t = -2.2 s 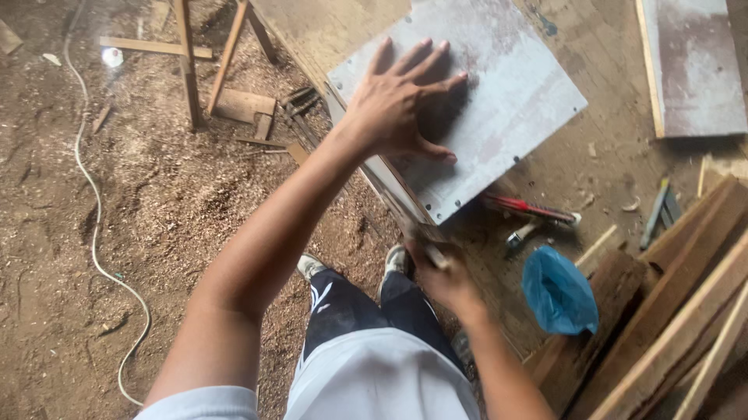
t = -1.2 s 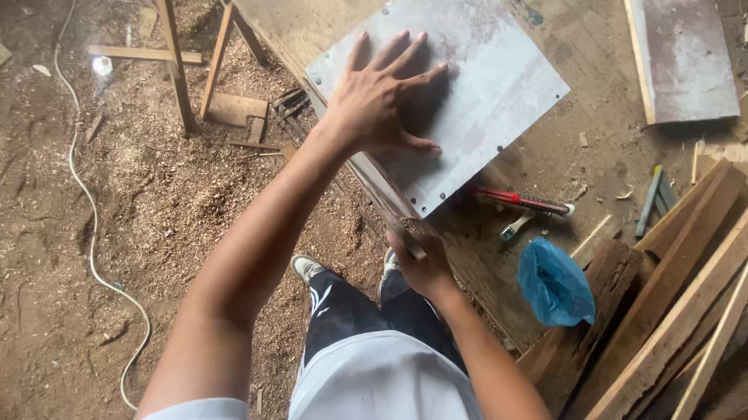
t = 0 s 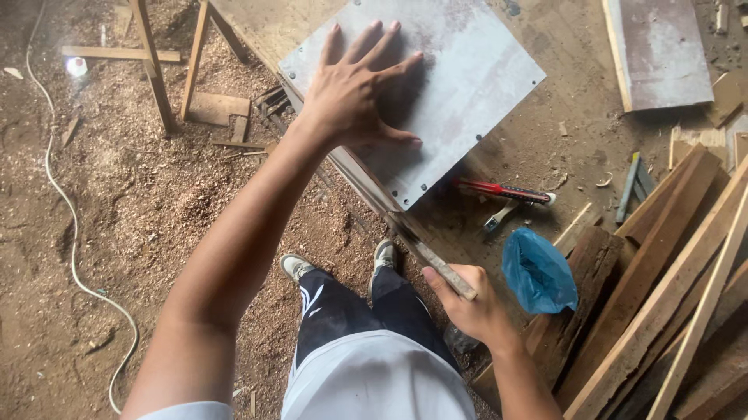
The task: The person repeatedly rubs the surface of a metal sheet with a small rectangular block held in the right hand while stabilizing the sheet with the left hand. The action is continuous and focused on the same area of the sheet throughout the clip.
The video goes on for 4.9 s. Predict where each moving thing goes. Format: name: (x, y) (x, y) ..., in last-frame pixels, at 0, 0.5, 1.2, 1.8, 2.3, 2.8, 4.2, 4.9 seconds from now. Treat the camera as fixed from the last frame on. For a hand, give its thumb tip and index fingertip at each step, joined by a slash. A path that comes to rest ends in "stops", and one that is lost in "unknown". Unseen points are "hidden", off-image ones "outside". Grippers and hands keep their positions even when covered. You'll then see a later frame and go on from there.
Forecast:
hand saw with wooden handle: (400, 228) (384, 220) (399, 218) (372, 217) (369, 212) (376, 219) (391, 226) (376, 215)
wooden box with grey sheet panel: (411, 79) (407, 74) (407, 75) (402, 81) (398, 77) (404, 77) (396, 83) (403, 79)
right hand: (430, 272)/(444, 291) (408, 260)/(411, 272) (439, 268)/(451, 285) (376, 239)/(388, 252) (382, 235)/(393, 236) (381, 239)/(392, 252) (416, 257)/(425, 271) (394, 242)/(392, 237)

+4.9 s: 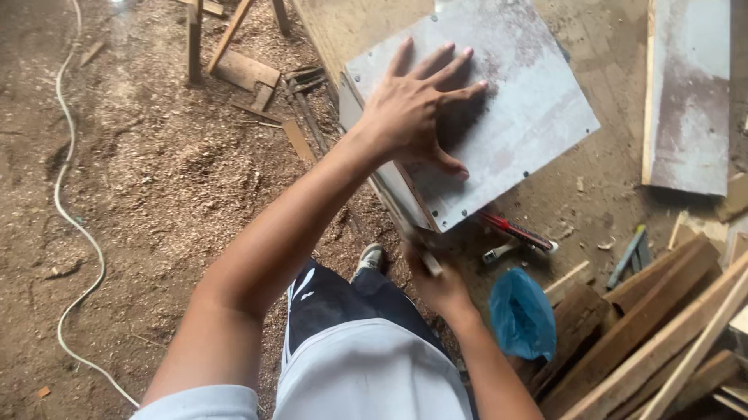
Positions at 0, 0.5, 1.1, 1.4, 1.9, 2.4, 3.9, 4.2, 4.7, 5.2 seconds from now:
hand saw with wooden handle: (402, 224) (405, 224) (428, 241) (405, 225) (407, 228) (401, 224) (439, 225) (445, 233) (412, 234) (414, 230)
wooden box with grey sheet panel: (471, 103) (478, 100) (473, 103) (480, 110) (482, 107) (479, 102) (492, 118) (487, 122) (479, 123) (477, 119)
left hand: (463, 185)/(487, 88) (460, 186)/(487, 86) (465, 186)/(488, 87) (464, 187)/(490, 86) (467, 188)/(492, 87) (472, 181)/(491, 86) (503, 82)/(507, 1) (525, 116)/(518, 43) (492, 163)/(516, 89) (445, 98)/(408, 43)
right hand: (414, 255)/(413, 250) (410, 256)/(412, 263) (449, 289)/(454, 306) (411, 255)/(413, 262) (412, 258)/(413, 258) (408, 259)/(414, 274) (450, 254)/(468, 247) (454, 259)/(466, 250) (418, 266)/(433, 263) (422, 264)/(428, 257)

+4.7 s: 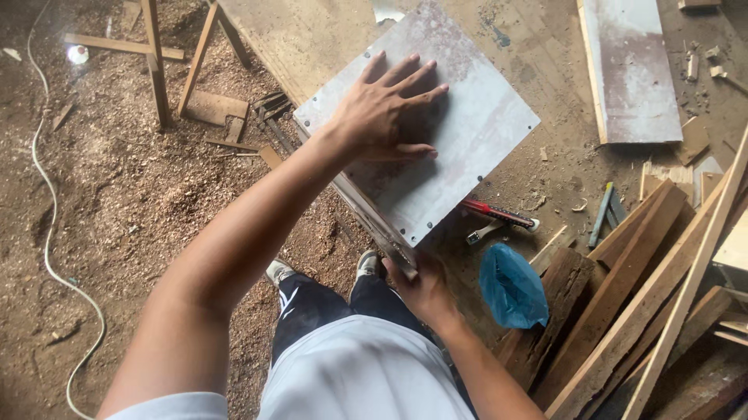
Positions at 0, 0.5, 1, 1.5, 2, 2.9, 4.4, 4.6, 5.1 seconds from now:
hand saw with wooden handle: (380, 234) (379, 231) (373, 225) (369, 224) (380, 232) (389, 232) (394, 237) (364, 216) (368, 217)
wooden box with grey sheet panel: (417, 121) (416, 117) (416, 110) (413, 105) (408, 107) (414, 103) (417, 105) stops
left hand: (436, 156)/(445, 85) (383, 103)/(340, 57) (413, 123)/(416, 66) (411, 143)/(415, 59) (405, 148)/(408, 61) (408, 143)/(417, 58) (414, 147)/(418, 59) stops
right hand: (390, 264)/(404, 259) (391, 261)/(397, 254) (386, 250)/(387, 249) (376, 245)/(384, 255) (394, 266)/(400, 269) (419, 281)/(426, 291) (413, 274)/(423, 287) (373, 239)/(375, 238) (375, 240)/(377, 245)

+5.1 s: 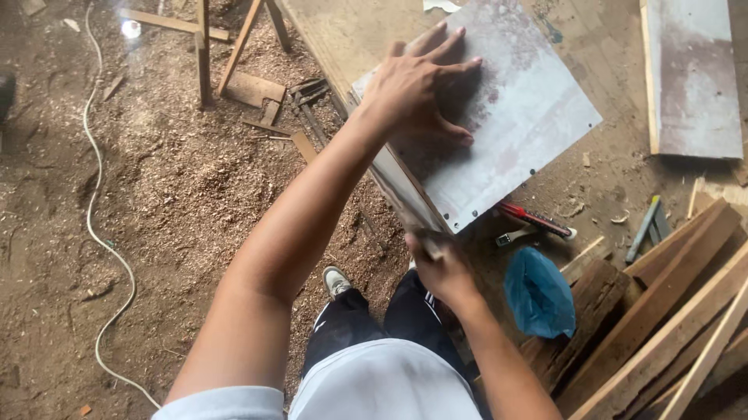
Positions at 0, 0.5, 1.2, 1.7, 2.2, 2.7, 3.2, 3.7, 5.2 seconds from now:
hand saw with wooden handle: (407, 216) (419, 227) (430, 234) (431, 234) (432, 232) (437, 232) (434, 235) (425, 231) (423, 221)
right hand: (412, 240)/(413, 244) (438, 265)/(449, 278) (454, 285)/(460, 298) (457, 284)/(464, 298) (454, 277)/(462, 290) (463, 285)/(472, 296) (453, 279)/(459, 287) (442, 272)/(446, 285) (434, 259)/(437, 263)

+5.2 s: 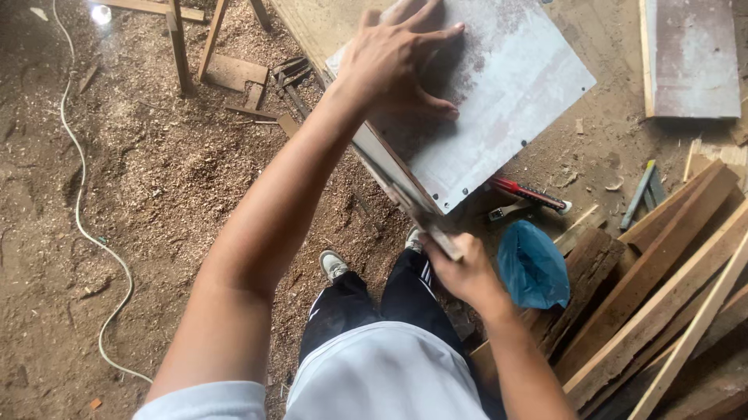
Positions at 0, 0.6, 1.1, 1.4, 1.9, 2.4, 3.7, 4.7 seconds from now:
right hand: (422, 245)/(426, 248) (426, 246)/(429, 249) (424, 245)/(430, 250) (432, 253)/(437, 259) (439, 256)/(443, 259) (441, 255)/(448, 265) (429, 251)/(433, 250) (408, 228)/(417, 241)

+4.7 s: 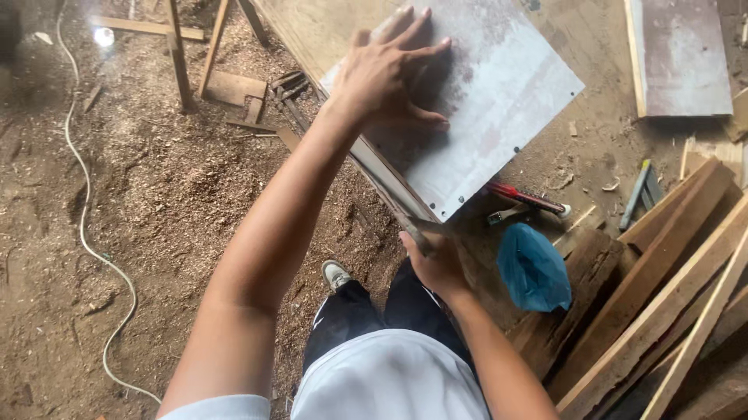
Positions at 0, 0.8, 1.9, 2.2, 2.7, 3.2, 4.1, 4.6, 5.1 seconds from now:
hand saw with wooden handle: (394, 208) (424, 231) (417, 220) (394, 201) (395, 198) (398, 199) (372, 180) (409, 203) (399, 193)
left hand: (438, 129)/(447, 34) (439, 130)/(446, 37) (441, 118)/(439, 31) (434, 114)/(433, 27) (441, 120)/(442, 28) (444, 123)/(445, 30) (453, 104)/(442, 22) (442, 104)/(436, 25) (442, 110)/(436, 28)
right hand: (401, 234)/(412, 246) (443, 276)/(454, 288) (434, 261)/(445, 268) (396, 219)/(403, 225) (403, 227)/(411, 233) (415, 236)/(421, 248) (392, 218)/(413, 207) (445, 252)/(449, 244) (416, 227)/(423, 224)

